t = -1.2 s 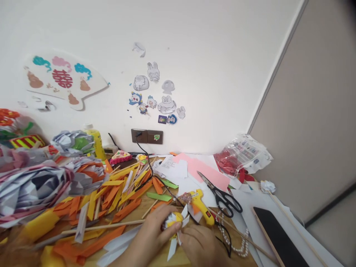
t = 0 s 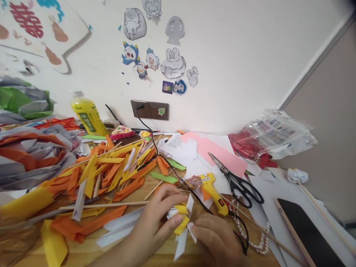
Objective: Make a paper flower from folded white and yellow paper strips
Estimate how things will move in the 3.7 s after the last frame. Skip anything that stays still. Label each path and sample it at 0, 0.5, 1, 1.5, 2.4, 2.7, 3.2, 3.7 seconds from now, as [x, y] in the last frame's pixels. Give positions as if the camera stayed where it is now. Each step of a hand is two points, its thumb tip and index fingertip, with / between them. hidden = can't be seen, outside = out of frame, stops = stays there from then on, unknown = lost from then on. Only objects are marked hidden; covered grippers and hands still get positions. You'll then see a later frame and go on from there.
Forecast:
white and yellow paper flower: [181, 218] [178, 217] [179, 216] [179, 220] [180, 218] [179, 214] [179, 215] [180, 207]
left hand: [183, 217]/[189, 201] [185, 225]/[183, 205] [186, 235]/[186, 198] [185, 224]/[188, 210] [184, 225]/[188, 209] [184, 225]/[189, 205] [187, 217]/[187, 208] [184, 218]/[185, 195]
right hand: [196, 235]/[187, 235] [186, 248]/[184, 239] [200, 233]/[193, 231] [191, 233]/[186, 227] [193, 232]/[187, 235] [198, 233]/[196, 225] [191, 249]/[184, 252] [198, 233]/[193, 224]

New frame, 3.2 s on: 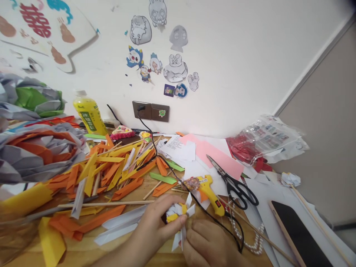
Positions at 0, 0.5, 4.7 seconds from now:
white and yellow paper flower: [177, 214] [179, 206] [169, 249]
left hand: [185, 216]/[185, 207] [182, 217]/[183, 195] [165, 266]/[180, 243]
right hand: [189, 246]/[182, 249] [195, 230]/[191, 222] unknown

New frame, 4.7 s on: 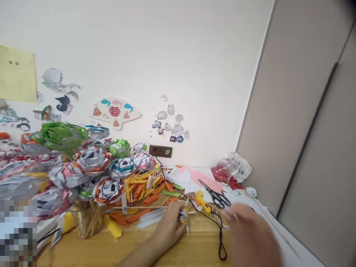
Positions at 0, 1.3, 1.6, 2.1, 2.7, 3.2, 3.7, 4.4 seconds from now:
white and yellow paper flower: [183, 215] [184, 211] [184, 213] [186, 213] [186, 215] [186, 214] [183, 214] [178, 205]
left hand: [182, 224]/[188, 211] [185, 221]/[190, 214] [185, 221]/[192, 214] [186, 222]/[191, 217] [185, 227]/[190, 221] [186, 225]/[190, 207] [186, 224]/[187, 205] [178, 211]/[180, 197]

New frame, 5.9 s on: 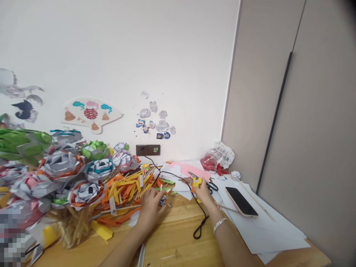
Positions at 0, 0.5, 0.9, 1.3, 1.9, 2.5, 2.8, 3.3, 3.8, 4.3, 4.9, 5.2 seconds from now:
white and yellow paper flower: [162, 200] [162, 199] [161, 199] [159, 200] [160, 200] [160, 200] [163, 200] [170, 202] [168, 200] stops
yellow hot glue gun: [197, 182] [202, 179] [198, 175] [191, 185] [183, 189] [183, 187] [180, 187] [176, 189] [176, 188] [174, 188] stops
left hand: [164, 201]/[166, 195] [162, 201]/[164, 194] [161, 201]/[164, 192] [160, 203]/[162, 195] [161, 202]/[160, 194] [162, 203]/[160, 194] [164, 202]/[169, 189] [169, 210]/[182, 194] [165, 208]/[174, 192] [165, 193]/[173, 194] stops

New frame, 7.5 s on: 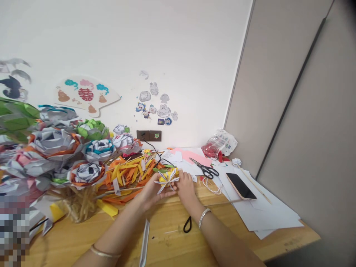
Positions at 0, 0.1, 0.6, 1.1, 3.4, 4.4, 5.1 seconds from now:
white and yellow paper flower: [168, 179] [169, 180] [170, 181] [168, 182] [155, 180] stops
yellow hot glue gun: [175, 172] [175, 171] [174, 172] [174, 172] hidden [189, 173] [183, 175]
left hand: [166, 175]/[175, 177] [167, 175]/[176, 178] [168, 176]/[175, 179] [168, 178]/[174, 181] [155, 181]/[158, 173] stops

